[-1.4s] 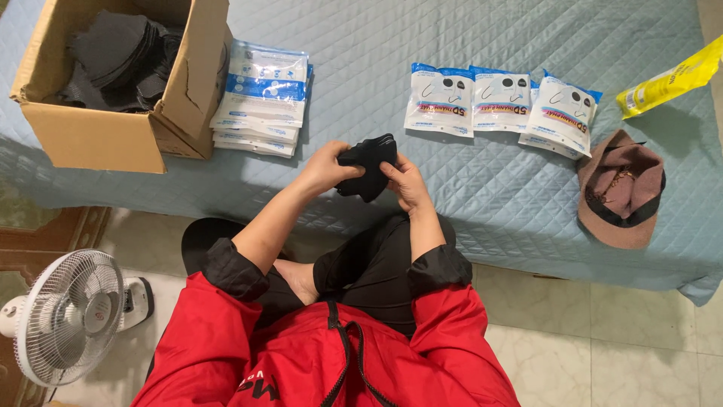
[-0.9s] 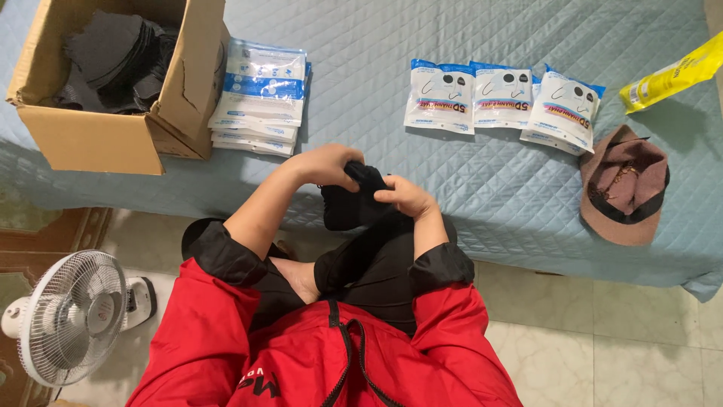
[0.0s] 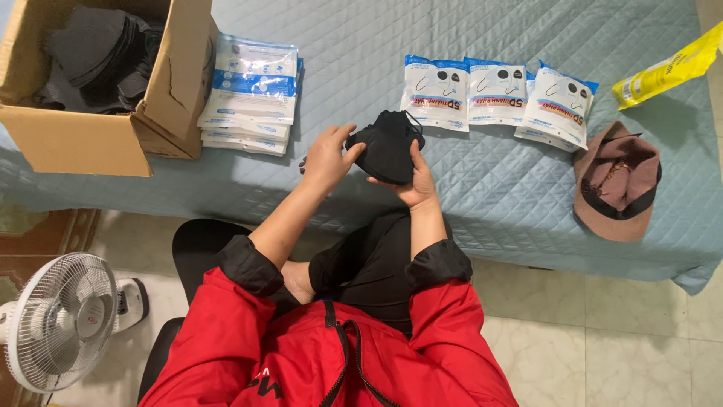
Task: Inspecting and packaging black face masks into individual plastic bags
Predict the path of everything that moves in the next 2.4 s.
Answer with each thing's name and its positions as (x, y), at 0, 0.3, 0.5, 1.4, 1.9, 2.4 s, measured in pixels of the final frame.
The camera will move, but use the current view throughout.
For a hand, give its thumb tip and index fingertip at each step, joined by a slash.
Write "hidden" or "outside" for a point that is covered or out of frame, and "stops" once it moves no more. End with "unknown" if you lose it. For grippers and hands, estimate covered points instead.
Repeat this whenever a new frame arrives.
stack of black face masks: (387, 147) (399, 146) (402, 146) (405, 146) (429, 142) (413, 143)
single black face mask: hidden hidden hidden (387, 139) (370, 138) (369, 140)
left hand: (363, 145)/(354, 128) (372, 150)/(363, 133) (377, 156)/(368, 133) (365, 137)/(366, 131) (348, 135)/(345, 127) (349, 138)/(352, 130)
right hand: (415, 136)/(385, 142) (424, 135)/(394, 142) (427, 136)/(399, 142) (422, 133)/(406, 140) (457, 134)/(433, 140) (448, 135)/(414, 138)

